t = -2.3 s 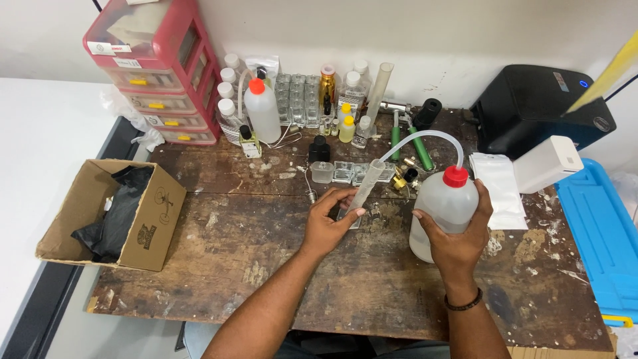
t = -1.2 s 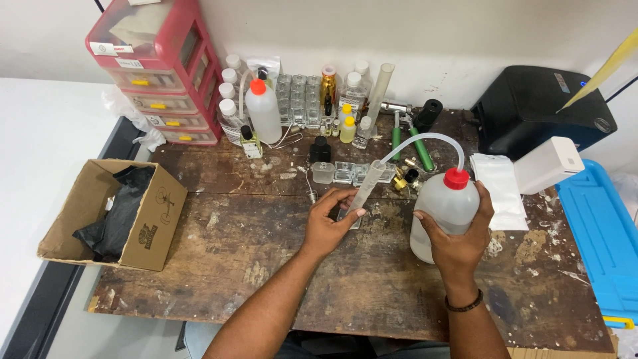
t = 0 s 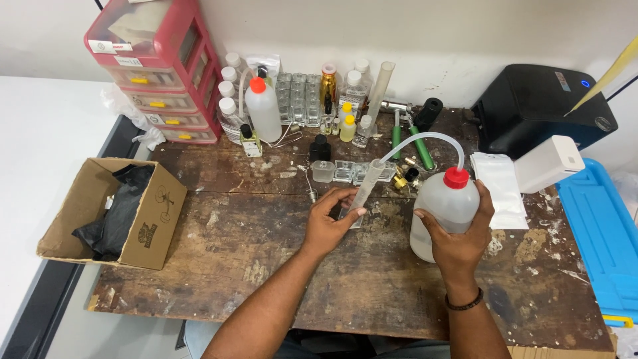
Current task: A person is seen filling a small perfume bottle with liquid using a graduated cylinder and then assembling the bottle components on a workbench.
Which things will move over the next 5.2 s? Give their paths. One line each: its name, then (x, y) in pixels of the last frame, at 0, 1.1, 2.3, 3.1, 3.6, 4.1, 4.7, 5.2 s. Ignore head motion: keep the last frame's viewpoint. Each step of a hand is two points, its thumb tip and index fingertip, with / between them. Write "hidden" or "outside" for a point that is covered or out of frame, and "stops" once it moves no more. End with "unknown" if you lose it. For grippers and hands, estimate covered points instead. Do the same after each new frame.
large wash bottle with red cap: (445, 214) (445, 215) (452, 221) (462, 235) (467, 230) (486, 141) (477, 131) (476, 130)
right hand: (418, 209)/(485, 181) (418, 211)/(487, 183) (433, 222)/(491, 192) (449, 239)/(503, 214) (453, 222)/(522, 207) (483, 120)/(535, 106) (475, 111)/(518, 97) (396, 199)/(408, 179)

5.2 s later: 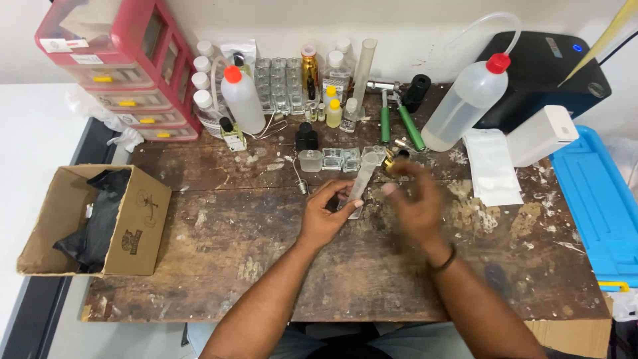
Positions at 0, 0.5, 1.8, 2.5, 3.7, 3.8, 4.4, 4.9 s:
small clear graduated cylinder: (360, 184) (369, 188) (407, 172) (405, 152) (382, 162) (386, 162) (379, 164) (381, 166)
frosted glass perfume bottle: (310, 161) (310, 161) (311, 160) (309, 166) (329, 178) stops
left hand: (361, 201)/(354, 185) (365, 207)/(361, 185) (313, 171)/(301, 145) (306, 165)/(301, 150) (330, 181)/(323, 161) (331, 182)/(327, 161) (334, 183)/(330, 162) (336, 186)/(330, 164)
right hand: (382, 185)/(394, 163) (362, 198)/(369, 185) (400, 180)/(407, 169) (404, 166)/(407, 148) (391, 170)/(389, 158) (395, 167)/(393, 156) (392, 170)/(387, 157) (392, 168)/(386, 160)

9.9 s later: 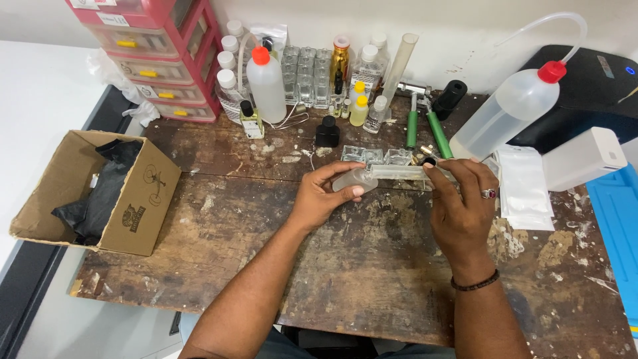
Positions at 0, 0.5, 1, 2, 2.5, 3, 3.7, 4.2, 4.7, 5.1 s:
small clear graduated cylinder: (423, 174) (424, 173) (425, 174) (427, 174) (429, 176) (431, 177) (431, 178) (414, 171) (413, 173) (410, 177)
frosted glass perfume bottle: (355, 182) (355, 181) (356, 182) (357, 183) (358, 186) (357, 187) (357, 186) (356, 181) (338, 165) (338, 170)
left hand: (362, 191)/(360, 166) (363, 191)/(360, 165) (363, 192)/(361, 165) (365, 192)/(362, 167) (362, 192)/(360, 169) (364, 194)/(363, 171) (365, 195)/(363, 171) (362, 190)/(359, 165) (341, 172)/(334, 151) (339, 177)/(334, 158)
right hand: (432, 175)/(425, 167) (432, 175)/(426, 167) (434, 175)/(427, 166) (437, 175)/(427, 166) (442, 176)/(427, 168) (443, 177)/(426, 172) (442, 179)/(424, 172) (427, 177)/(423, 164) (406, 184)/(419, 166) (399, 187)/(418, 173)

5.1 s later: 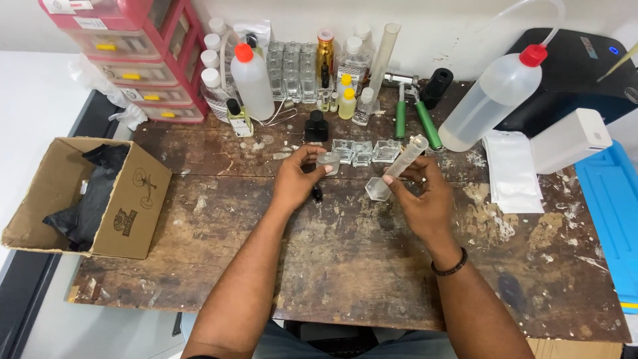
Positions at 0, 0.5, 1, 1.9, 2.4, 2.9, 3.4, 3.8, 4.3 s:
large wash bottle with red cap: (491, 101) (491, 101) (491, 101) (493, 107) (473, 149) (435, 161) stops
small clear graduated cylinder: (398, 167) (396, 169) (371, 186) (353, 178) (349, 175) (344, 170) (340, 168) stops
left hand: (329, 170)/(323, 152) (327, 167)/(320, 146) (366, 191)/(365, 176) (358, 185)/(349, 168) (355, 182)/(346, 165) (347, 178)/(338, 159) stops
right hand: (388, 178)/(406, 163) (382, 179)/(404, 166) (363, 195)/(382, 180) (465, 101)/(544, 84) (439, 147)/(529, 116) (405, 168)/(475, 120) stops

